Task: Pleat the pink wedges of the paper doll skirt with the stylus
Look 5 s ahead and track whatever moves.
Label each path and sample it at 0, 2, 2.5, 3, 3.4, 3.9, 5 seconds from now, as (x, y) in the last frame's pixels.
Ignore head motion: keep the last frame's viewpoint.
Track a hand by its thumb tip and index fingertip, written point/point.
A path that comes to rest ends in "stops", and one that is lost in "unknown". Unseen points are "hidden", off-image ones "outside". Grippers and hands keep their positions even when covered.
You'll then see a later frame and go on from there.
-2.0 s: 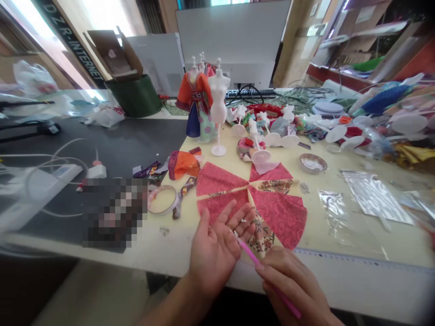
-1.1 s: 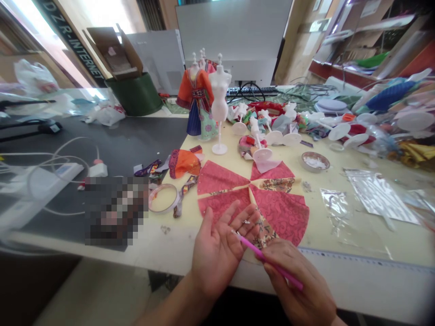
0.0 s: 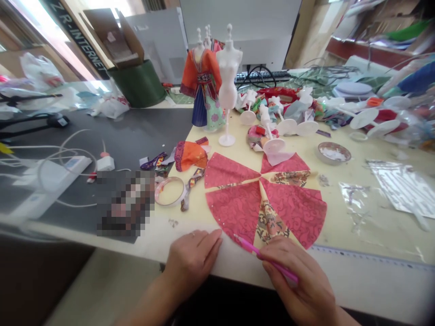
left hand: (217, 240)/(222, 232) (123, 229)/(121, 215) (127, 222)/(120, 212) (208, 249)/(210, 236) (215, 238)/(218, 232) (221, 228)/(223, 231) (223, 247)/(226, 252)

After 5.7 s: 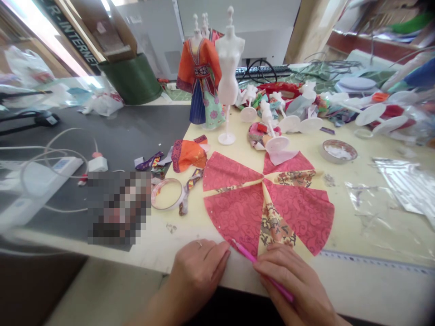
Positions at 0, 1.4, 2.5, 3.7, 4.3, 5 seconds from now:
left hand: (225, 252)/(230, 248) (227, 257)/(232, 242) (220, 250)/(227, 242) (219, 256)/(230, 239) (221, 257)/(229, 239) (216, 256)/(230, 239)

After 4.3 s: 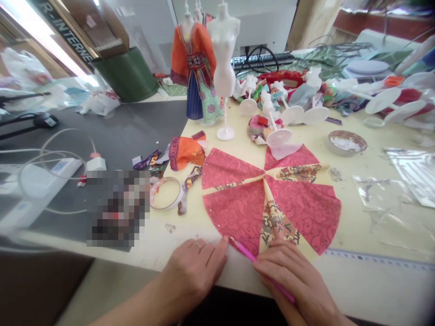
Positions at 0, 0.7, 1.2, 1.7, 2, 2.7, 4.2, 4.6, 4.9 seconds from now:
pink stylus pen: (262, 268) (261, 268) (262, 268) (271, 267) (273, 268) (262, 273) (309, 280) (296, 276) (286, 262)
left hand: (221, 257)/(229, 239) (216, 256)/(230, 238) (216, 258)/(231, 238) (215, 256)/(229, 237) (222, 260)/(229, 238) (217, 260)/(221, 242) (210, 252)/(221, 238) (230, 241)/(251, 228) (234, 244)/(266, 233)
right hand: (271, 274)/(254, 272) (268, 272)/(252, 270) (270, 273)/(256, 271) (278, 273)/(264, 266) (279, 273)/(264, 267) (278, 301)/(256, 281) (319, 313)/(298, 296) (300, 300)/(285, 294) (291, 279)/(276, 276)

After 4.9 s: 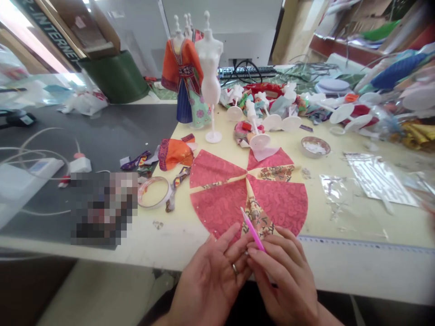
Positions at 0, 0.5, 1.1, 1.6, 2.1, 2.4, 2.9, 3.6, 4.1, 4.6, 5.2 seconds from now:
pink stylus pen: (259, 244) (261, 249) (263, 252) (271, 249) (273, 251) (269, 252) (255, 261) (260, 252) (258, 251) (258, 252) (258, 248)
tiny silver rhinestone strip: (236, 247) (242, 254) (249, 263) (255, 263) (254, 262) (253, 267) (249, 265) (244, 264) (242, 261) stops
left hand: (216, 232)/(244, 223) (239, 252)/(249, 244) (248, 254)/(248, 264) (244, 250)/(246, 266) (245, 288)/(248, 304) (241, 283)/(251, 284) (250, 268)/(249, 270) (245, 257)/(242, 278) (244, 255)/(241, 270) (247, 261)/(241, 271) (243, 257)/(239, 269)
right hand: (263, 259)/(250, 256) (264, 261)/(252, 262) (260, 264)/(256, 268) (262, 262)/(264, 264) (263, 262)/(265, 260) (260, 266)/(262, 269) (253, 270)/(248, 280) (256, 264)/(254, 269) (254, 262)/(252, 267) (254, 263)/(250, 266) (253, 261)/(251, 260)

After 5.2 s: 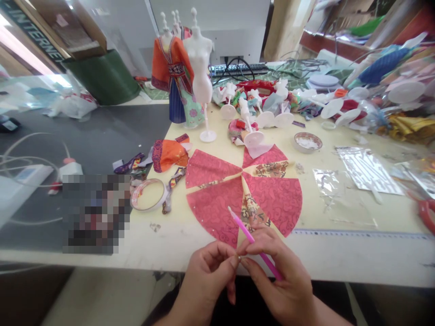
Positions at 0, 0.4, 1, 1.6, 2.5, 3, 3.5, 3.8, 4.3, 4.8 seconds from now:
pink stylus pen: (255, 244) (253, 249) (264, 248) (269, 270) (263, 279) (260, 277) (270, 259) (258, 249) (255, 248) (252, 247)
tiny silver rhinestone strip: (239, 257) (239, 259) (232, 252) (223, 247) (225, 244) (226, 246) (203, 246) (189, 246) hidden hidden
left hand: (240, 254)/(237, 266) (248, 259)/(239, 269) (234, 248)/(230, 260) (226, 245)/(224, 256) (228, 242)/(228, 252) (226, 243)/(226, 251) (217, 241)/(218, 251) (192, 238)/(192, 251) (194, 243)/(197, 247) (187, 236)/(189, 254)
right hand: (251, 257)/(247, 257) (253, 260)/(246, 265) (267, 261)/(253, 256) (271, 278)/(255, 266) (269, 281)/(262, 288) (266, 281)/(256, 284) (271, 260)/(263, 261) (261, 252)/(256, 251) (256, 250)/(252, 250) (255, 249)/(250, 250)

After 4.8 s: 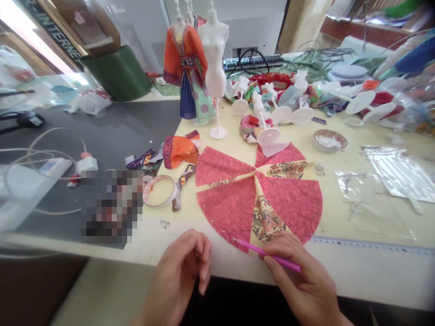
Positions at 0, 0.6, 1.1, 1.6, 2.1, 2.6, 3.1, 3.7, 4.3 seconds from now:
pink stylus pen: (267, 254) (266, 254) (266, 255) (268, 254) (272, 251) (296, 255) (309, 230) (319, 238) (322, 245)
pink and cream circular doll skirt: (258, 186) (258, 186) (258, 186) (258, 186) (258, 186) (258, 186) (260, 187) (264, 193) (265, 197)
left hand: (197, 236)/(200, 256) (219, 250)/(225, 244) (222, 260)/(236, 239) (218, 261)/(235, 241) (219, 260)/(234, 243) (215, 259)/(233, 241) (198, 233)/(212, 218) (198, 217)/(209, 206) (203, 235)/(217, 220)
right hand: (270, 257)/(266, 258) (272, 256)/(264, 257) (270, 257)/(264, 258) (271, 257)/(266, 259) (275, 255)/(267, 252) (295, 262)/(281, 248) (320, 242)/(295, 225) (330, 255)/(304, 236) (332, 260)/(308, 239)

